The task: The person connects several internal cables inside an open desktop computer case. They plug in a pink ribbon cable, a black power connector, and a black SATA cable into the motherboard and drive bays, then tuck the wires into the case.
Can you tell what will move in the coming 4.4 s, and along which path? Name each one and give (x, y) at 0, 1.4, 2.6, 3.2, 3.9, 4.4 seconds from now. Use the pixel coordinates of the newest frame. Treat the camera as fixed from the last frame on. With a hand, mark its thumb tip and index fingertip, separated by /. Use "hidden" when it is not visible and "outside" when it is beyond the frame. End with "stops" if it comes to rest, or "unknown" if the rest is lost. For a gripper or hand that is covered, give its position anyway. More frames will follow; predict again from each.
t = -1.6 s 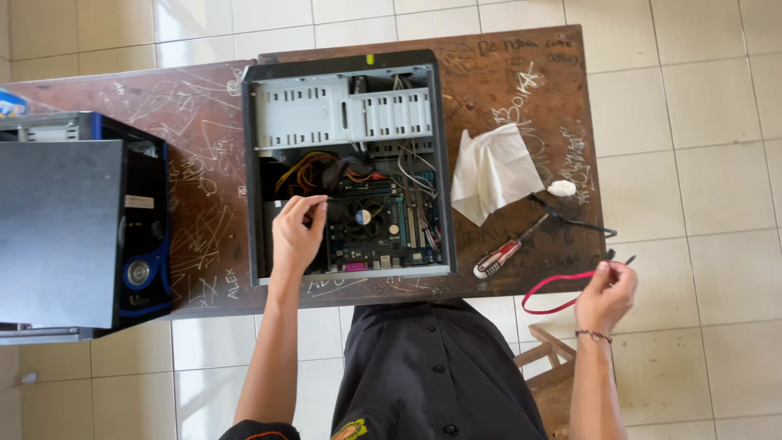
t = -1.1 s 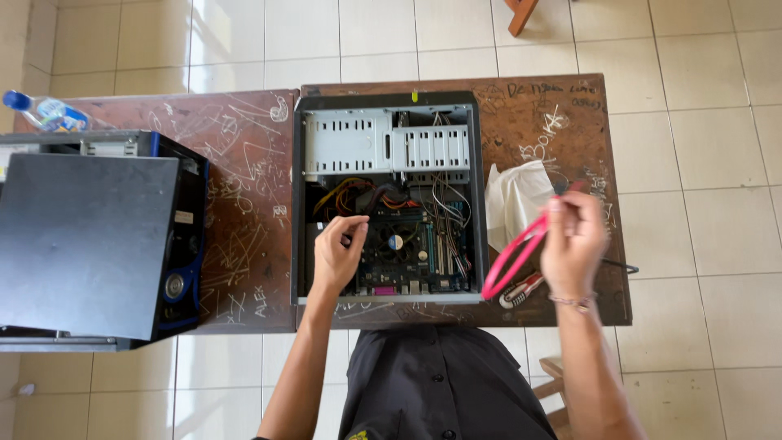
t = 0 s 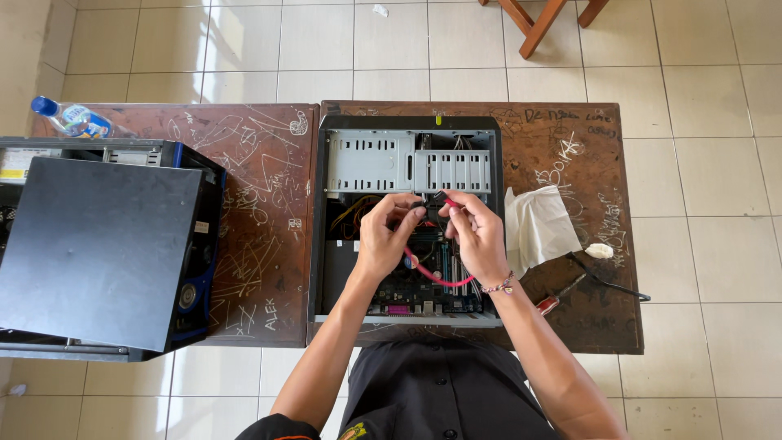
pink SATA cable: (440, 280) (407, 227) (446, 285) (453, 294) (446, 234) (440, 240)
left hand: (421, 209)/(418, 201) (426, 225)/(421, 207) (442, 212)/(447, 199) (435, 215)/(442, 206) stops
right hand: (455, 209)/(443, 195) (433, 226)/(433, 214) (452, 211)/(442, 224) (455, 222)/(441, 223) (450, 219)/(450, 210) (449, 225)/(451, 213)

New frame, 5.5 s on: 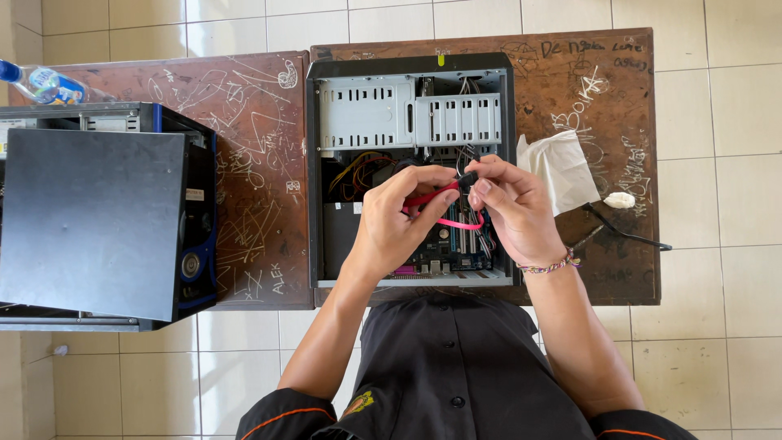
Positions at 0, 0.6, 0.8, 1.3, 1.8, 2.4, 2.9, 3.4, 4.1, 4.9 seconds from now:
pink SATA cable: (459, 225) (459, 226) (459, 227) (456, 312) (449, 325) (445, 259) (476, 181) (433, 258) (433, 250) (440, 152)
left hand: (454, 191)/(454, 174) (455, 189)/(461, 175) (454, 190)/(460, 176) (449, 187)/(455, 185) (445, 189)/(454, 196) (445, 185)/(448, 176) (451, 197)/(452, 186) (431, 181)/(443, 175) (411, 223)/(427, 209) (410, 158)/(425, 153)
right hand: (479, 186)/(469, 170) (478, 184)/(469, 171) (478, 186)/(468, 172) (479, 185)/(471, 181) (472, 187)/(463, 195) (468, 178)/(463, 173) (457, 193)/(455, 186) (478, 173)/(470, 165) (446, 227)/(472, 195) (466, 133)/(458, 133)

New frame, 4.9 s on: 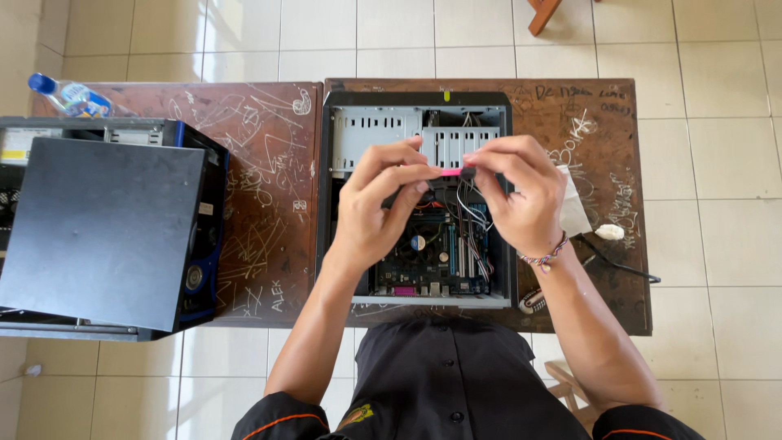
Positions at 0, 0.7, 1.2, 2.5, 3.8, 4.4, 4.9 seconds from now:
pink SATA cable: (450, 172) (452, 162) (441, 253) (444, 302) (427, 303) (426, 305) (420, 306)
left hand: (423, 175)/(437, 171) (434, 177)/(450, 168) (416, 176)/(420, 167) (397, 199)/(400, 195) (431, 230)/(428, 207) (431, 213)/(431, 200) (429, 205)/(432, 199)
right hand: (472, 157)/(465, 157) (468, 162)/(468, 162) (465, 169)/(471, 169) (478, 185)/(471, 181) (444, 197)/(443, 196) (446, 204)/(450, 193) (428, 215)/(433, 207)

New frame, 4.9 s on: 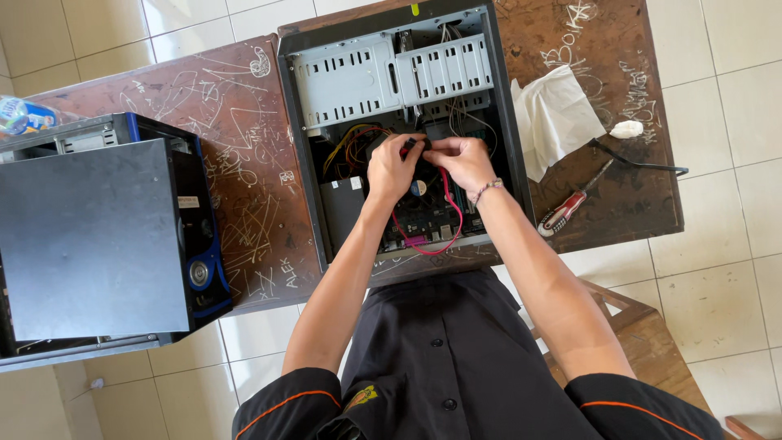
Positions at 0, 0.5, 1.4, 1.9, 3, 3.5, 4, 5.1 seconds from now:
pink SATA cable: (433, 253) (445, 220) (451, 226) (453, 231) (452, 227) (470, 221) (407, 104) (494, 193)
left hand: (420, 144)/(423, 136) (427, 145)/(425, 136) (423, 144)/(414, 127) (424, 144)/(416, 126) (424, 157)/(415, 122) (403, 117)/(405, 107) (337, 61)/(323, 39) (488, 204)/(484, 206)
right hand: (421, 155)/(426, 145) (430, 145)/(432, 139) (431, 140)/(432, 137) (429, 136)/(429, 133) (424, 131)/(425, 130) (445, 126)/(438, 117) (441, 137)/(416, 106) (461, 55)/(453, 48)

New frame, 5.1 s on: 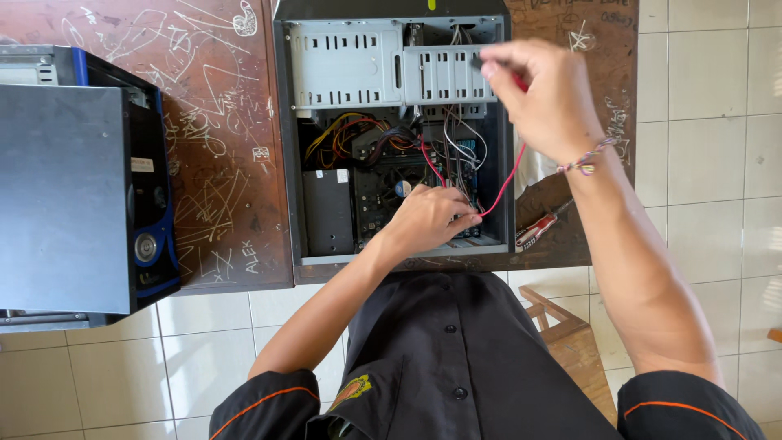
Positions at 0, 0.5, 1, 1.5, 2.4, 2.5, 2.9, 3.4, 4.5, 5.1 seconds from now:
pink SATA cable: (489, 210) (476, 221) (465, 223) (446, 220) (448, 222) (448, 222) (449, 226) (447, 230) (443, 224) (496, 212)
left hand: (478, 219)/(471, 218) (449, 232)/(442, 230) (439, 229)/(431, 229) (425, 229)/(418, 226) (426, 226)/(423, 224) (426, 227)/(424, 224) (426, 228)/(423, 227) (428, 230)/(423, 230) (429, 228)/(428, 226) (485, 228)/(480, 220)
right hand: (487, 67)/(479, 57) (473, 134)/(466, 133) (468, 134)/(460, 137) (474, 134)/(479, 124) (475, 144)/(486, 136) (474, 143)/(488, 132) (469, 143)/(472, 145) (466, 138)/(477, 136) (458, 140)/(461, 144) (644, 131)/(643, 124)

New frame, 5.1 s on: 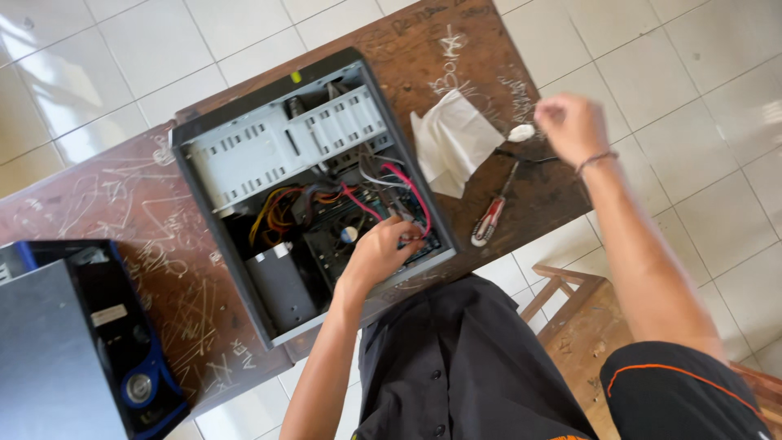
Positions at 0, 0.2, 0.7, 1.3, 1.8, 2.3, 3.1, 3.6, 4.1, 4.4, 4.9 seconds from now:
pink SATA cable: (426, 227) (414, 244) stops
black SATA cable: (532, 159) (519, 158) (564, 180) (678, 155) (520, 107) (393, 145) (390, 233) (356, 240) (365, 245) stops
left hand: (423, 245)/(418, 238) (422, 252)/(417, 233) (361, 250)/(365, 240) (499, 209)/(487, 161) (461, 206)/(476, 172) (318, 284)/(336, 268) (339, 168)/(341, 149) (338, 184)/(333, 170) (338, 169)/(336, 162) (340, 166)/(343, 152) (334, 179)/(327, 142)
right hand: (538, 112)/(535, 106) (513, 164)/(516, 155) (509, 175)/(508, 168) (637, 114)/(636, 93) outside outside (362, 159)/(357, 154) (346, 174)/(334, 169) (360, 160)/(356, 170) (361, 162)/(359, 169) (365, 146)/(351, 138)

